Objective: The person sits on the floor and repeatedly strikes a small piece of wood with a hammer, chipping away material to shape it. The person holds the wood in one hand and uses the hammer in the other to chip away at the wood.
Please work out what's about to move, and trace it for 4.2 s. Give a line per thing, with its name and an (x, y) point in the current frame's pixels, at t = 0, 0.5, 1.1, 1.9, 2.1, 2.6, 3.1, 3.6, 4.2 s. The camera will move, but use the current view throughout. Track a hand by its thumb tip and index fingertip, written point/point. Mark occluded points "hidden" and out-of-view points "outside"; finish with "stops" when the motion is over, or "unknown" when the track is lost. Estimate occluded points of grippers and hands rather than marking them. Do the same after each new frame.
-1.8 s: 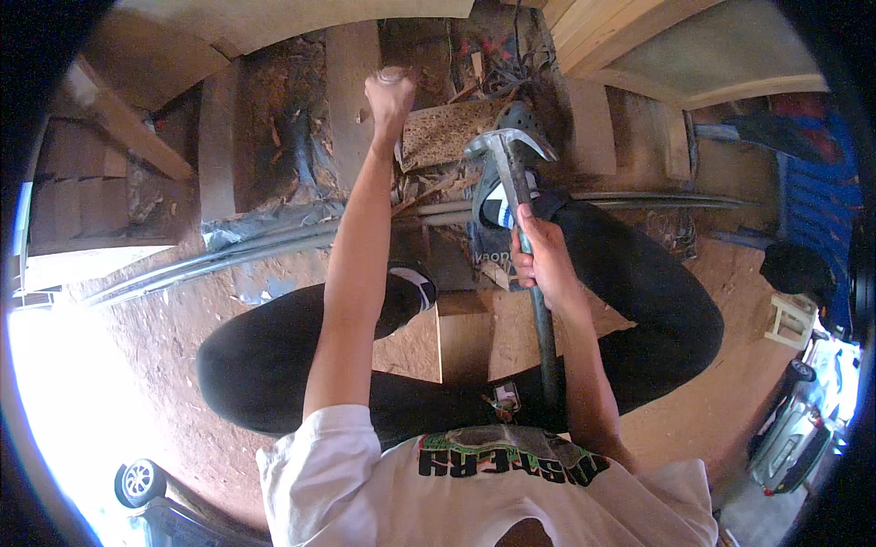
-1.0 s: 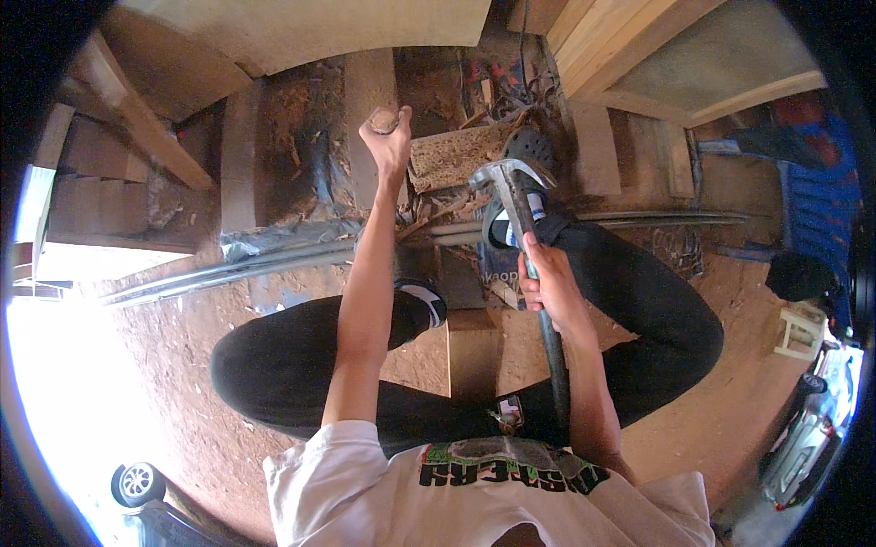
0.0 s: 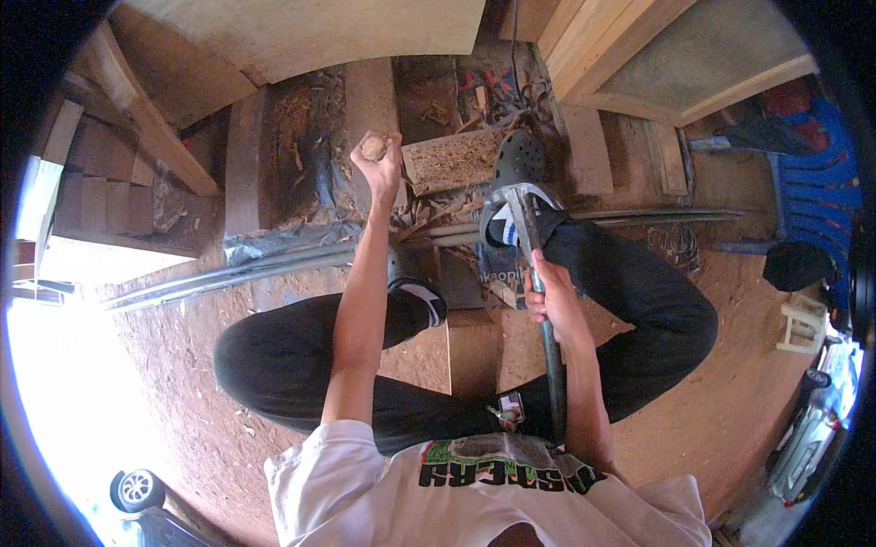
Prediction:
claw hammer: (534, 257) (533, 259) (539, 154) (540, 131) (475, 188) (502, 150) (541, 117) (491, 174) (514, 126)
wooden-handled chisel: (378, 155) (382, 154) (408, 155) (415, 155) (414, 157) (418, 155) (417, 156) (413, 156) (423, 153)
left hand: (395, 133)/(384, 139) (399, 134)/(390, 141) (433, 140)/(423, 154) (435, 151)/(430, 154) (441, 149)/(440, 142) (439, 151)/(433, 158) (438, 154)/(430, 150) (434, 152)/(430, 156) (440, 154)/(434, 149)
right hand: (537, 249)/(532, 285) (537, 252)/(532, 287) (550, 181)/(539, 223) (516, 165)/(515, 191) (457, 185)/(489, 209) (490, 177)/(500, 200) (505, 151)/(506, 189) (485, 187)/(492, 212) (524, 154)/(515, 193)

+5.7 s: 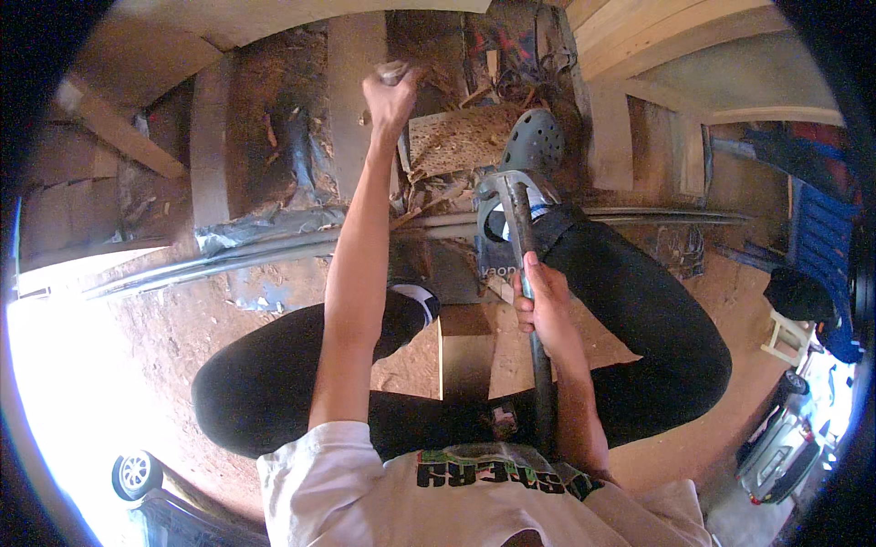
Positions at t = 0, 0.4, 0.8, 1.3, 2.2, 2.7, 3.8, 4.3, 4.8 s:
claw hammer: (528, 257) (543, 274) (553, 302) (541, 299) (638, 246) (513, 201) (529, 200) (672, 199) (710, 199)
wooden-handled chisel: (396, 98) (363, 131) (375, 134) (381, 133) (420, 132) (438, 136) stops
left hand: (413, 70)/(405, 77) (368, 100)/(346, 109) (396, 114)/(366, 116) (402, 119)/(372, 115) (451, 119)/(435, 139) (458, 137)/(456, 131) (458, 143)/(455, 137) (458, 139)/(452, 131) (455, 135)/(452, 133)
right hand: (529, 253)/(519, 286) (550, 273)/(535, 307) (559, 299)/(545, 329) (546, 298)/(534, 329) (635, 253)/(610, 282) (489, 196)/(513, 216) (532, 203)/(532, 221) (613, 219)/(591, 232) (662, 247)/(603, 249)

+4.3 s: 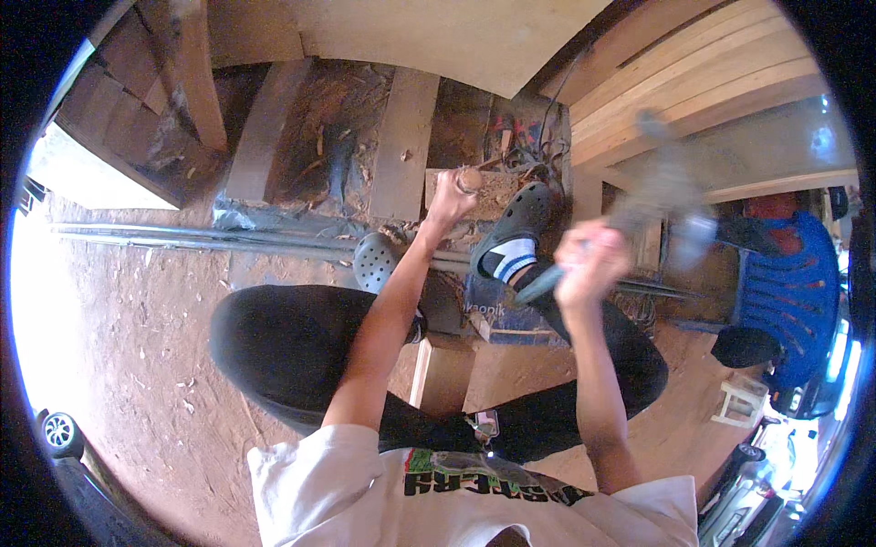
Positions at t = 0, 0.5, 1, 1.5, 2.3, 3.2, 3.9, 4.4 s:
claw hammer: (627, 222) (646, 210) (542, 266) (550, 284) (532, 313) (578, 180) (486, 215) (562, 247)
wooden-handled chisel: (464, 185) (465, 184) (463, 182) (482, 159) (419, 170) (419, 184) (428, 186) (451, 153)
left hand: (474, 191)/(470, 184) (475, 186)/(473, 184) (484, 178)/(472, 179) (501, 158)/(485, 156) (437, 150)/(424, 155) (445, 165)/(433, 181) (453, 177)/(453, 179) (475, 144)/(462, 154)
right hand: (592, 230)/(576, 245) (620, 233)/(586, 244) (550, 255)/(533, 283) (558, 279)/(540, 307) (537, 310)/(520, 337) (565, 207)/(549, 228) (474, 218)/(497, 232) (561, 246)/(549, 278)

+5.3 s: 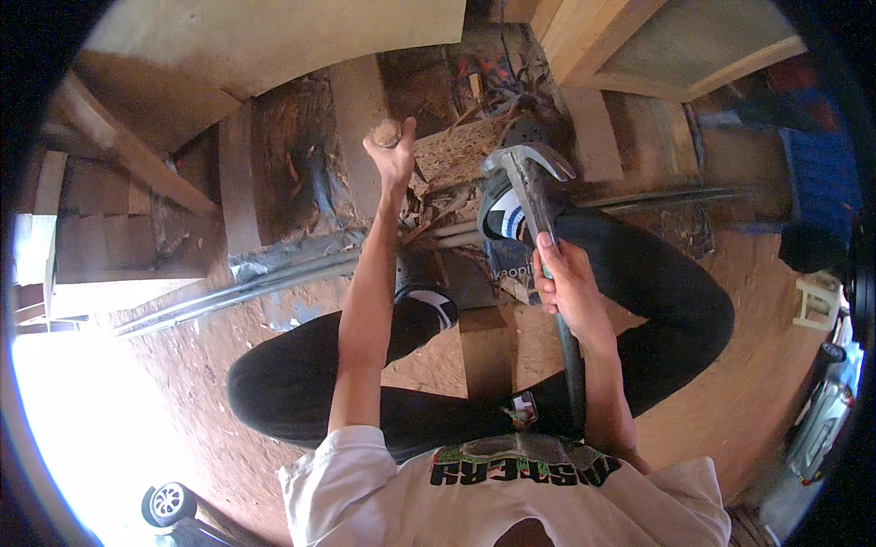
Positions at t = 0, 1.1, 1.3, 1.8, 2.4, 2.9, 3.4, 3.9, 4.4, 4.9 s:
claw hammer: (543, 235) (539, 254) (525, 242) (562, 205) (479, 201) (556, 232) (531, 236) (524, 245) (534, 255) (539, 265)
wooden-handled chisel: (391, 144) (399, 160) (399, 155) (423, 163) (417, 162) (393, 144) (400, 138) (405, 125) (377, 157) (388, 160)
left hand: (405, 119)/(384, 127) (416, 137)/(413, 149) (417, 138)/(412, 149) (446, 158)/(441, 159) (442, 155)/(437, 164) (413, 132)/(399, 131) (414, 121)/(408, 127) (409, 106)/(405, 111) (386, 132)/(365, 144) (406, 138)/(381, 145)
right hand: (543, 232)/(539, 268) (539, 250)/(539, 281) (521, 238)/(527, 269) (523, 251)/(516, 234) (468, 210)/(489, 225) (555, 225)/(547, 257) (533, 233)/(529, 267) (525, 241)/(521, 274) (538, 251)/(532, 282) (541, 263)/(535, 294)

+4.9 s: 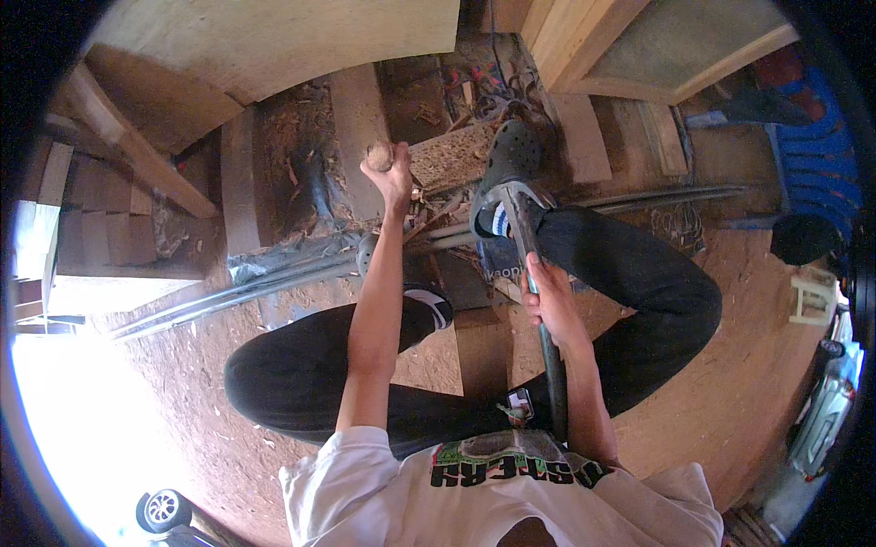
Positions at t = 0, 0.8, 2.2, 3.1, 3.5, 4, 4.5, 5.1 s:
claw hammer: (530, 257) (530, 260) (514, 177) (529, 249) (575, 266) (513, 259) (492, 254) (513, 190)
wooden-handled chisel: (385, 163) (396, 166) (422, 167) (399, 164) (274, 80) (357, 173) (380, 164) (406, 164)
left hand: (402, 142)/(378, 148) (415, 150)/(400, 155) (440, 165)/(432, 160) (411, 151)/(402, 156) (343, 66)/(304, 85) (377, 144)/(373, 165) (405, 146)/(395, 163) (430, 166)/(421, 154)
right hand: (532, 255)/(527, 286) (532, 255)/(528, 287) (498, 195)/(499, 210) (520, 233)/(521, 260) (556, 249)/(562, 270) (498, 269)/(508, 277) (484, 264)/(492, 267) (503, 208)/(505, 229)

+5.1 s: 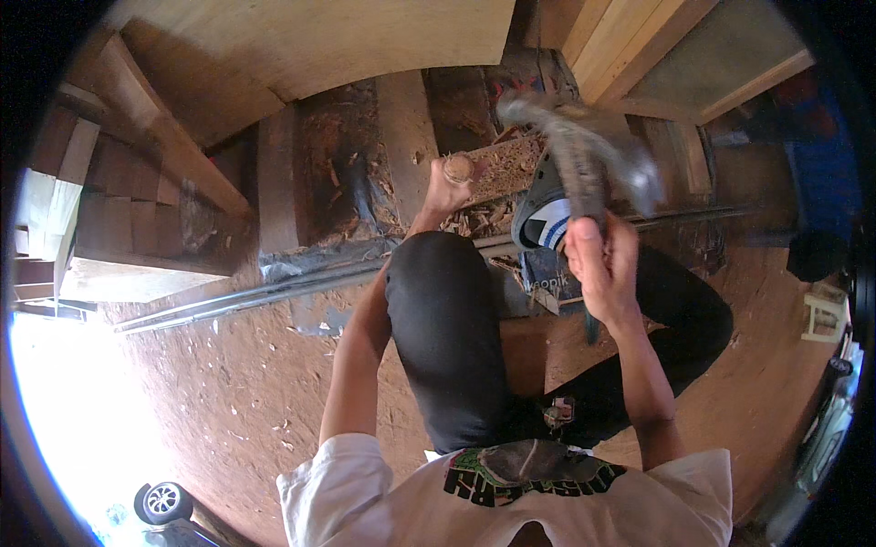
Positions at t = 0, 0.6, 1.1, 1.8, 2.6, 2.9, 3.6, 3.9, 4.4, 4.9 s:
claw hammer: (584, 205) (594, 169) (613, 166) (532, 204) (533, 235) (555, 242) (571, 245) (585, 233) (565, 207) (602, 235)
wooden-handled chisel: (456, 172) (458, 176) (462, 172) (459, 170) (454, 171) (455, 161) (425, 141) (463, 154) (465, 149) (430, 120)
left hand: (480, 176)/(470, 164) (479, 176)/(472, 170) (481, 171)/(475, 170) (479, 168)/(475, 173) (475, 168)/(471, 174) (477, 158)/(466, 166) (440, 118)/(435, 123) (484, 144)/(473, 148) (487, 147)/(480, 156) (457, 115)/(449, 115)
right hand: (579, 221)/(572, 240) (581, 195)/(570, 212) (592, 206)/(578, 215) (524, 208)/(532, 214) (525, 230)/(524, 238) (550, 239)/(545, 246) (569, 244)/(567, 264) (576, 228)/(577, 245) (551, 206)/(555, 210) (595, 232)/(594, 249)

